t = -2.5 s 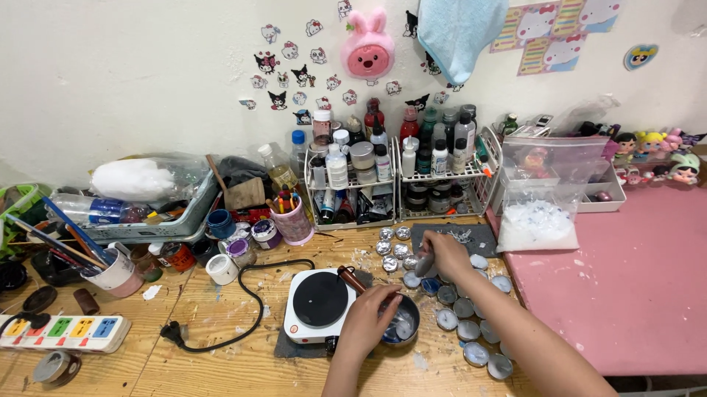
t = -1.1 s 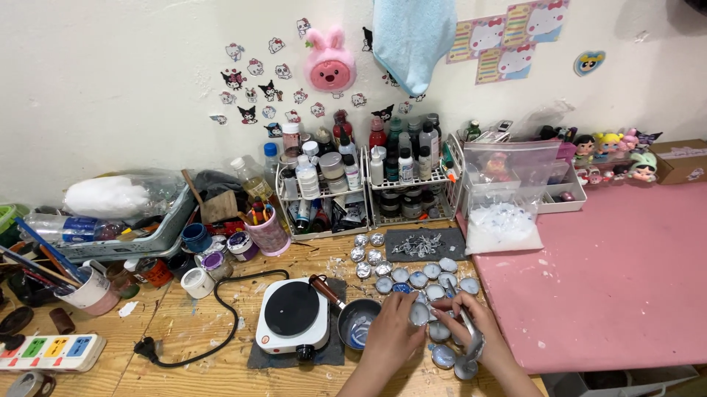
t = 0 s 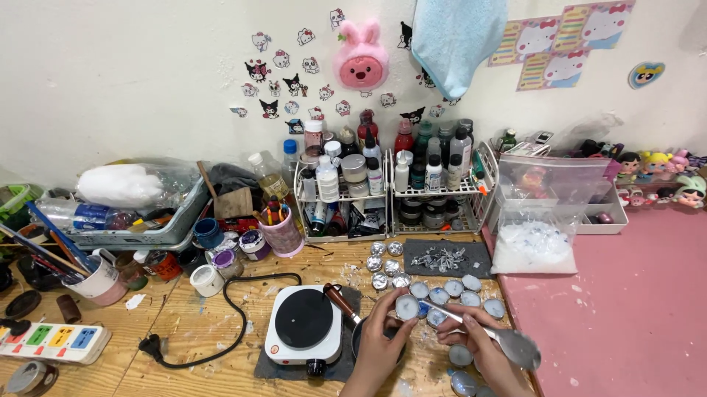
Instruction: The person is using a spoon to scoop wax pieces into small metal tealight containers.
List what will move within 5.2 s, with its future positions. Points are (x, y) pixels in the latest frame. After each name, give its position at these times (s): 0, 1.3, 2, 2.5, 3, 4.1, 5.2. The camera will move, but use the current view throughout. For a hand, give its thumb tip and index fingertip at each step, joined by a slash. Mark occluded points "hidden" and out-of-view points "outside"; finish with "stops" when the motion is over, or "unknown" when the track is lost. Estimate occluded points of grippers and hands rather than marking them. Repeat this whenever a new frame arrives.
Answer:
metal spoon: (488, 332) (461, 352) (472, 337) (463, 331) (465, 340) (458, 347) (449, 349)
metal tealight container: (407, 308) (402, 308) (409, 317) (416, 325) (401, 312) stops
left hand: (414, 320)/(403, 288) (395, 309)/(402, 292) (422, 333)/(403, 305) (427, 342)/(411, 310) (395, 309)/(401, 295) (397, 310)/(401, 298) (397, 310)/(401, 291)
right hand: (468, 313)/(448, 306) (442, 333)/(432, 325) (455, 321)/(439, 320) (447, 324)/(434, 324) (451, 324)/(435, 323) (440, 330)/(432, 322) (434, 335)/(427, 324)

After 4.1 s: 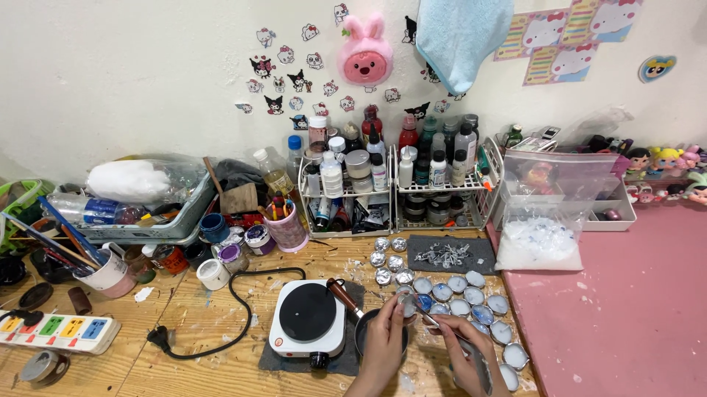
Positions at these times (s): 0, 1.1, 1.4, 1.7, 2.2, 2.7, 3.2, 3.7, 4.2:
metal spoon: (462, 344) (453, 345) (453, 350) (459, 337) (455, 336) (444, 354) (450, 343) (461, 338) (461, 334)
metal tealight container: (408, 305) (407, 304) (406, 303) (403, 301) (396, 308) (399, 311) (397, 313) (395, 320) (397, 319)
left hand: (401, 306)/(405, 294) (401, 306)/(406, 287) (402, 305)/(405, 289) (396, 302)/(402, 287) (384, 297)/(402, 286) (390, 306)/(407, 298) (380, 301)/(406, 305) (384, 300)/(403, 315) (388, 306)/(404, 313)
right hand: (444, 327)/(436, 319) (438, 332)/(431, 321) (434, 328)/(429, 319) (441, 321)/(432, 314) (442, 322)/(431, 318) (431, 338)/(424, 329) (436, 328)/(426, 323) (438, 326)/(427, 326) (441, 323)/(429, 326)

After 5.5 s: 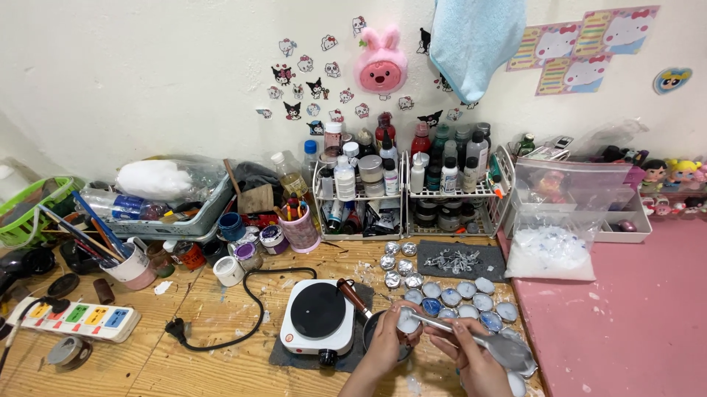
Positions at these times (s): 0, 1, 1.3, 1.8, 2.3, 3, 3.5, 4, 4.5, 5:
metal spoon: (477, 339) (465, 338) (468, 336) (467, 337) (462, 346) (469, 345) (471, 339) stops

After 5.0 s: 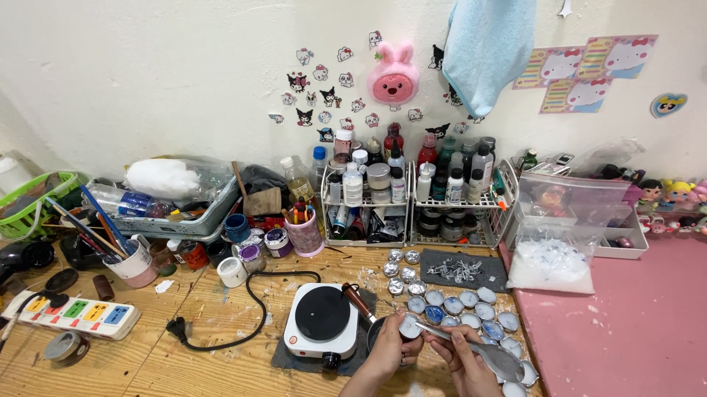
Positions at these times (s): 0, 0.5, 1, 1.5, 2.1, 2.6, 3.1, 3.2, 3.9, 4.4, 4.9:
metal spoon: (473, 346) (473, 348) (469, 350) (473, 345) (459, 378) (473, 359) (471, 357) (478, 350) (481, 356) (491, 348) (494, 350)
metal tealight container: (409, 326) (405, 321) (412, 331) (410, 335) (414, 336) (415, 338) (414, 338) (421, 338) stops
left hand: (399, 310)/(416, 333) (391, 305)/(415, 324) (402, 314)/(421, 324) (402, 314)/(420, 332) (408, 315)/(426, 333) (409, 315)/(431, 333) (405, 318)/(424, 333) (408, 318)/(427, 331) (418, 324)/(430, 327) (422, 324)/(437, 338) (421, 322)/(438, 333)
right hand: (460, 332)/(448, 333) (458, 334)/(446, 331) (454, 337)/(442, 335) (451, 331)/(438, 336) (436, 360)/(436, 349) (458, 343)/(445, 343) (457, 342)/(445, 341) (460, 339)/(450, 337) (455, 347)/(447, 338) (466, 344)/(452, 340) (468, 343)/(454, 340)

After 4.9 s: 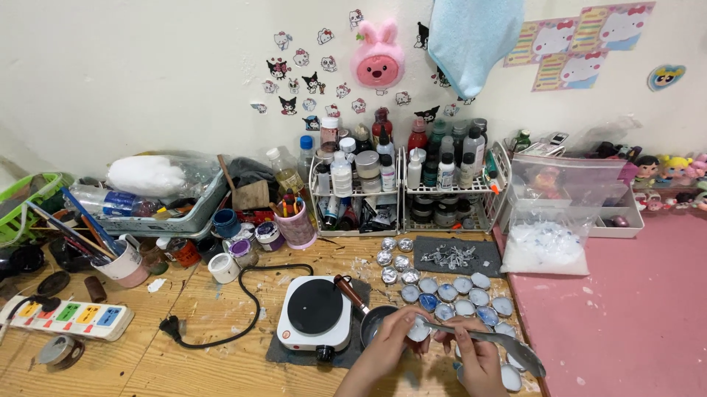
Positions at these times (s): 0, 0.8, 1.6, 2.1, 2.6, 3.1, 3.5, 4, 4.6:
metal spoon: (486, 336) (482, 331) (496, 333) (476, 351) (474, 340) (484, 319) (485, 321) (483, 321) (487, 331)
metal tealight container: (418, 329) (415, 327) (416, 311) (418, 310) (416, 311) (419, 311) (417, 311) (416, 309) (414, 303)
left hand: (411, 312)/(430, 322) (407, 309)/(424, 319) (408, 305)/(418, 301) (415, 308)/(418, 298) (409, 307)/(419, 298) (410, 307)/(422, 300) (408, 303)/(424, 300) (403, 299)/(424, 300) (403, 298)/(417, 290)
right hand: (460, 330)/(446, 328) (459, 326)/(444, 323) (469, 323)/(456, 318) (451, 330)/(443, 321) (444, 324)/(435, 317) (456, 312)/(443, 312) (458, 313)/(446, 312) (458, 314)/(445, 313) (460, 319)/(448, 313)

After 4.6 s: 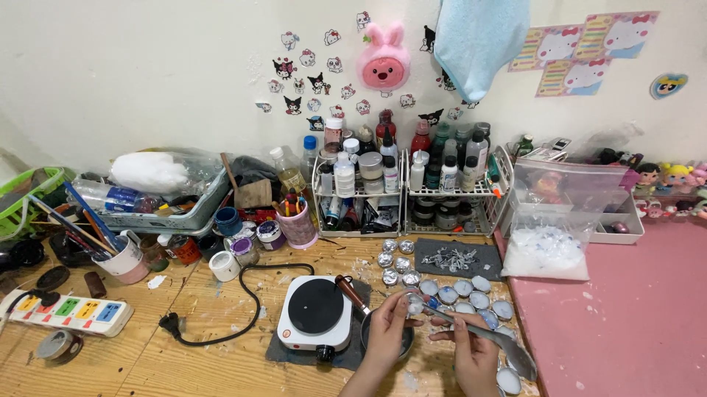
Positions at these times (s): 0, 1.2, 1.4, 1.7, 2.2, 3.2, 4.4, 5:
metal spoon: (486, 334) (450, 322) (456, 337) (442, 345) (452, 328) (451, 335) (466, 318) (492, 297)
metal tealight container: (414, 304) (419, 310) (419, 310) (423, 314) (428, 313) (428, 314) (416, 330) (407, 320)
left hand: (403, 298)/(417, 292) (412, 307)/(419, 297) (415, 310)/(422, 299) (420, 312)/(427, 299) (427, 319)/(430, 299) (431, 325)/(431, 300) (435, 330)/(431, 319) (425, 322)/(417, 309)
right hand: (460, 321)/(447, 315) (447, 331)/(445, 317) (433, 338)/(436, 318) (441, 344)/(432, 314) (437, 336)/(438, 324) (437, 337)/(436, 321) (447, 327)/(440, 331) (465, 296)/(460, 292)

